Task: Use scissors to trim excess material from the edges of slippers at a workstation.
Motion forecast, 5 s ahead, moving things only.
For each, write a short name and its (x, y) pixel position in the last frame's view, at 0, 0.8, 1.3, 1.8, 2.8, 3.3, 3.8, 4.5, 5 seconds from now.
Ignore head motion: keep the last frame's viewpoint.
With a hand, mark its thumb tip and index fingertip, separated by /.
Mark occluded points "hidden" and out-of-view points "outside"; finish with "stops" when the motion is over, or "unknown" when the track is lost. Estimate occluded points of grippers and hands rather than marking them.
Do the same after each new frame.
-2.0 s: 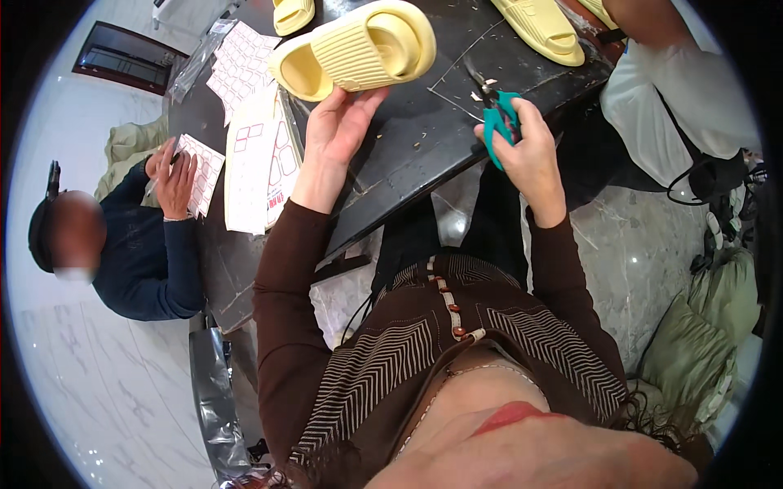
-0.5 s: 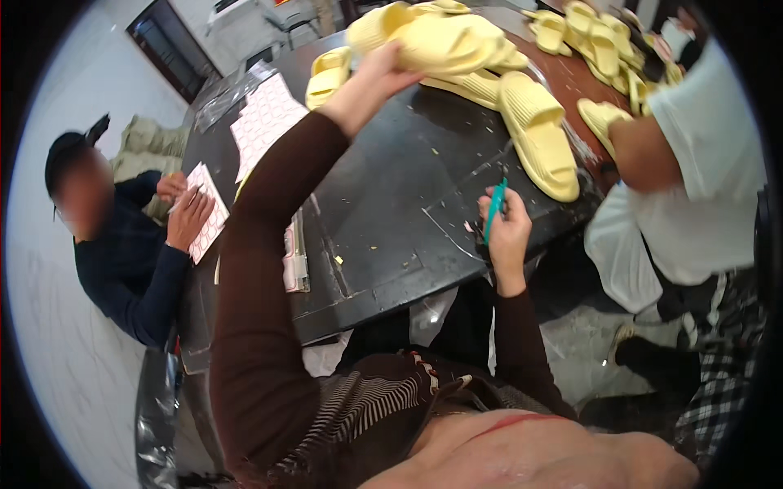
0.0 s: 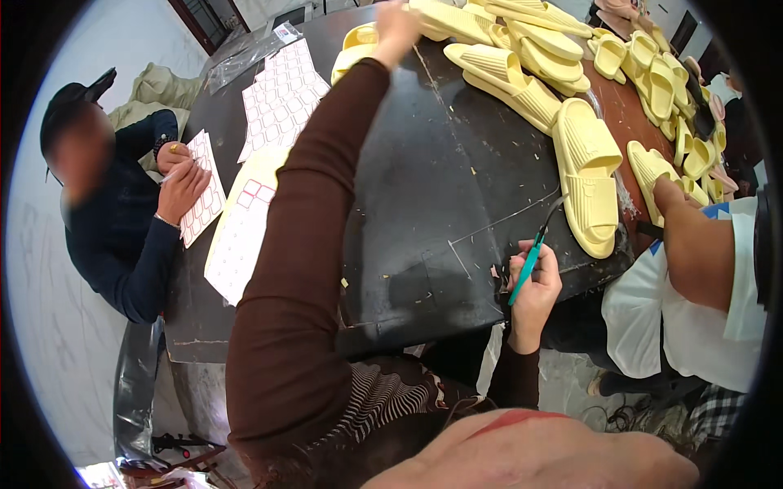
nested pair of yellow slippers: (355, 49) (364, 54) (367, 247) (358, 299) (373, 309) (373, 310) (369, 310) (369, 311) (370, 270)
teal-handled scissors: (533, 253) (524, 253) (516, 232) (469, 282) (464, 270) (466, 269) (469, 271) (468, 271) (499, 256)
left hand: (404, 8)/(393, 3) (350, 35)/(335, 27) (360, 197)/(354, 168) (344, 271)/(330, 222) (348, 274)/(348, 233) (348, 274)/(348, 232) (348, 278)/(345, 232) (350, 283)/(343, 232) (347, 296)/(327, 209)
right hand: (507, 256)/(516, 245) (499, 256)/(512, 244) (492, 245)/(512, 235) (473, 300)/(492, 282) (478, 288)/(487, 271) (480, 290)/(490, 271) (482, 292)/(492, 274) (482, 292)/(492, 279) (488, 278)/(511, 255)

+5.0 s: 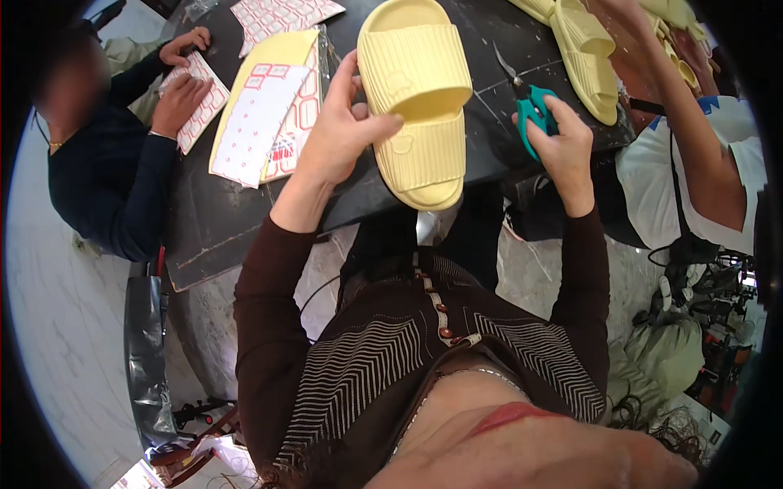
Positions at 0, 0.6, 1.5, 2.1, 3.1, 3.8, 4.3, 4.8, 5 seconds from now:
nested pair of yellow slippers: (415, 100) (399, 94) (394, 87) (408, 106) (410, 111) (416, 109) (412, 104) (363, 91) (350, 57)
teal-handled scissors: (527, 98) (525, 102) (513, 111) (514, 117) (514, 125) (508, 124) (506, 123) (482, 91) (457, 71)
left hand: (398, 117)/(369, 53) (377, 95)/(352, 47) (343, 69)/(350, 59) (358, 76)/(367, 70) (362, 77)/(369, 70) (370, 80)/(373, 71) (368, 80)/(375, 71) (320, 78)/(336, 66) (310, 41)/(327, 33)
right hand: (520, 118)/(537, 97) (514, 120)/(528, 105) (520, 139)/(536, 105) (540, 139)/(537, 103) (538, 146)/(536, 111) (531, 146)/(530, 113) (538, 149)/(536, 116) (492, 110)/(500, 84) (465, 95)/(477, 74)

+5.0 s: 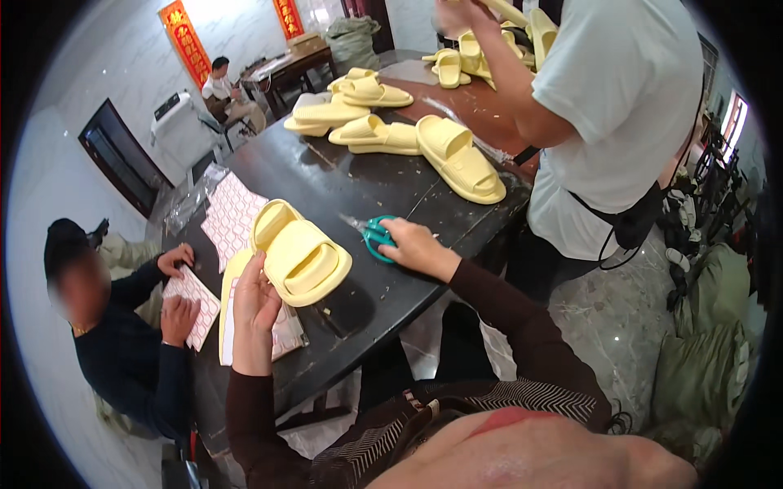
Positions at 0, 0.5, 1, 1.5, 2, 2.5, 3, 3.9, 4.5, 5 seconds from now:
nested pair of yellow slippers: (298, 252) (372, 85) (430, 93) stops
teal-handled scissors: (373, 233) (369, 243) (384, 227) (332, 264) (297, 292) stops
left hand: (260, 254)/(270, 244) (358, 99)/(352, 88) (338, 159)/(332, 145) (332, 264)/(338, 257) (289, 278)/(286, 278) (273, 295)/(262, 280) (330, 341)/(321, 326) (356, 361)/(352, 353) (383, 349)/(381, 340) (611, 350)/(617, 341)
right hand: (382, 251)/(384, 230) (383, 257)/(384, 237) (389, 239)/(392, 220) (338, 277)/(328, 281) (377, 265)/(370, 260) (417, 234)/(412, 233) (431, 219)/(426, 213) (424, 255)/(421, 248) (445, 253)/(442, 248) (562, 418)/(564, 417)

